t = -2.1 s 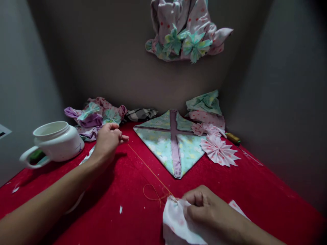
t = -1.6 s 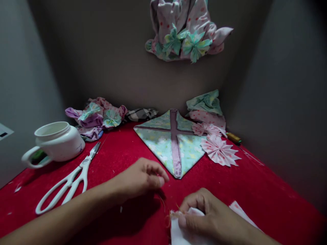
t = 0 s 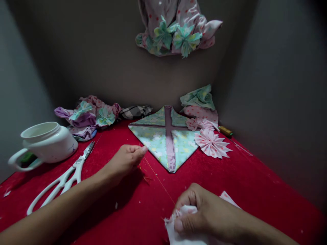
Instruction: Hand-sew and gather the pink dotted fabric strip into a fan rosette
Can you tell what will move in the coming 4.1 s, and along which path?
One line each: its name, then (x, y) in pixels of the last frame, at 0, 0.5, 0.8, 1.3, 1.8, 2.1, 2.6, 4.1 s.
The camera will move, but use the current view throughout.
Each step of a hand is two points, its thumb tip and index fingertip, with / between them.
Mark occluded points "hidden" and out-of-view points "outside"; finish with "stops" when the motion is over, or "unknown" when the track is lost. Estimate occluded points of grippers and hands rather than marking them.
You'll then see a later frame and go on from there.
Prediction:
pink dotted fabric strip: (181, 228) (184, 223) (179, 215) (175, 209) (182, 216) (174, 212) (175, 209) (176, 206)
sewing needle with orange thread: (146, 150) (166, 194) (160, 190) (159, 191) (173, 196) (169, 200) (169, 197) (166, 191)
left hand: (151, 147)/(135, 159) (175, 200)/(162, 209) (163, 190)/(151, 204) (161, 191)/(151, 211) (174, 189)/(175, 200) (165, 202)/(167, 212) (159, 201)/(169, 214) (170, 197)/(172, 203)
right hand: (175, 229)/(178, 235) (172, 203)/(174, 209) (179, 187)/(190, 202) (176, 190)/(182, 196) (176, 198)/(177, 206) (178, 199)/(176, 206) (178, 196)/(176, 202) (177, 193)/(175, 201)

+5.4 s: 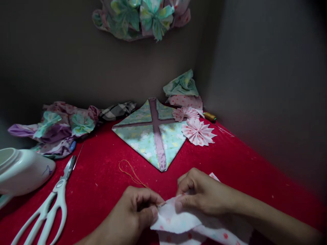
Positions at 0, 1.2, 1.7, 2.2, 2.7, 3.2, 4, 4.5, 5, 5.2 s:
pink dotted fabric strip: (179, 222) (175, 215) (178, 217) (178, 217) (178, 216) (177, 219) (178, 219) (175, 217) (182, 224) (169, 220)
sewing needle with orange thread: (162, 204) (160, 203) (162, 204) (163, 205) (161, 203) (160, 204) (161, 206) (161, 195) (170, 193) (149, 160)
left hand: (166, 213)/(169, 218) (166, 208)/(171, 214) (167, 211)/(175, 213) (167, 211)/(174, 217) (166, 207)/(169, 216) (164, 210)/(170, 215) (164, 214)/(159, 218) (154, 190)/(157, 177) (172, 197)/(176, 204) (153, 156)/(153, 167)
right hand: (177, 207)/(182, 211) (171, 199)/(170, 202) (173, 201)/(172, 205) (172, 202)/(172, 206) (172, 201)/(174, 200) (172, 202)/(169, 202) (172, 204)/(171, 205) (164, 198)/(166, 198) (164, 203)/(168, 203) (162, 205)/(163, 206)

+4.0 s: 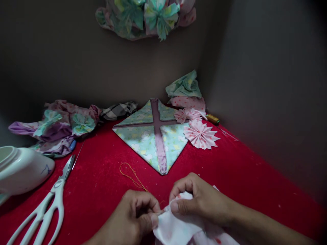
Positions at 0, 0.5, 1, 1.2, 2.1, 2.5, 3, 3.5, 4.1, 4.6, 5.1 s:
pink dotted fabric strip: (179, 227) (176, 225) (184, 234) (170, 227) (173, 236) (174, 237) (173, 239) (166, 223) (168, 218) (169, 215) (169, 213)
sewing needle with orange thread: (161, 212) (161, 200) (172, 200) (150, 163) (162, 192) (120, 142) (104, 133) (151, 203) (161, 199) (162, 198) (162, 196)
left hand: (164, 221)/(159, 224) (154, 194)/(157, 181) (173, 205)/(177, 213) (154, 159)/(154, 171) (155, 202)/(161, 208) (125, 139)/(114, 149) (107, 131)/(107, 139) (151, 214)/(145, 217) (160, 204)/(165, 210) (154, 207)/(162, 222) (154, 210)/(166, 221)
right hand: (172, 210)/(171, 211) (164, 204)/(166, 203) (164, 210)/(169, 209) (162, 211)/(163, 211) (166, 224)/(171, 228) (166, 223)/(172, 229) (165, 223)/(172, 225) (168, 205)/(182, 215) (170, 199)/(174, 213) (170, 196)/(171, 204) (169, 194)/(172, 204)

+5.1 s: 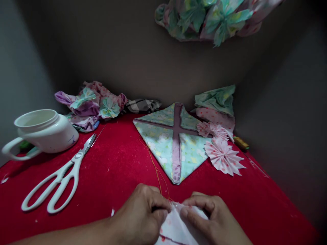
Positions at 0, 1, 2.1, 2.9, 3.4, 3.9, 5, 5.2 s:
pink dotted fabric strip: (176, 227) (177, 228) (188, 233) (186, 235) (183, 235) (183, 238) (181, 244) (176, 244)
sewing needle with orange thread: (173, 206) (174, 202) (179, 214) (177, 212) (177, 212) (179, 216) (174, 193) (147, 145)
left hand: (162, 216)/(173, 233) (167, 211)/(182, 206) (189, 228)/(191, 235) (183, 222)/(182, 226) (179, 219)/(175, 221) (181, 223)/(175, 223) (181, 182)/(174, 196) (149, 147)/(144, 155)
right hand: (180, 206)/(179, 217) (180, 208)/(176, 215) (186, 211)/(185, 215) (185, 214)/(185, 215) (184, 216)/(182, 217) (182, 218)/(183, 221) (178, 231)/(176, 238) (181, 236)/(180, 239)

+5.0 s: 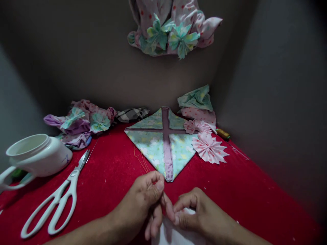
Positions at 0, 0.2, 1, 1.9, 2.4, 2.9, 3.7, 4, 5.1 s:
pink dotted fabric strip: (175, 233) (172, 235) (173, 240) (174, 241) (171, 233) (172, 225) (177, 225) stops
sewing needle with orange thread: (163, 189) (136, 151) (170, 211) (117, 133) (157, 211) (167, 202) (171, 205) stops
left hand: (167, 177)/(164, 191) (139, 152)/(134, 160) (167, 209)/(171, 221) (120, 136)/(119, 140) (154, 215)/(145, 217) (168, 201)/(167, 210) (168, 208)/(166, 227) (167, 208)/(166, 226) (177, 211)/(174, 215)
right hand: (171, 221)/(171, 229) (176, 226)/(176, 229) (176, 230)/(177, 232) (175, 227)/(176, 229) (177, 212)/(184, 221) (179, 209)/(178, 217) (181, 207)/(180, 211) (181, 207)/(179, 212) (179, 206)/(181, 210)

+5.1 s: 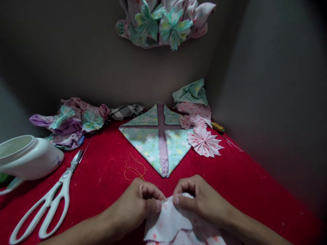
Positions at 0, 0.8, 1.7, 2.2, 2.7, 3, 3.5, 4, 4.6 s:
pink dotted fabric strip: (172, 221) (173, 222) (172, 223) (171, 221) (172, 223) (171, 223) (171, 223) (171, 225) (174, 228)
left hand: (171, 206)/(169, 210) (171, 208)/(170, 212) (169, 206)/(164, 211) (162, 206)/(160, 209) (166, 207)/(161, 211) (167, 205)/(162, 209) (168, 206)/(163, 211) (167, 211)/(167, 218) (166, 202)/(173, 200)
right hand: (174, 202)/(176, 205) (174, 201)/(175, 206) (175, 204)/(174, 206) (172, 198)/(174, 208) (176, 204)/(177, 209) (176, 204)/(177, 207) (174, 202)/(174, 207) (173, 207)/(175, 213) (171, 205)/(170, 209)

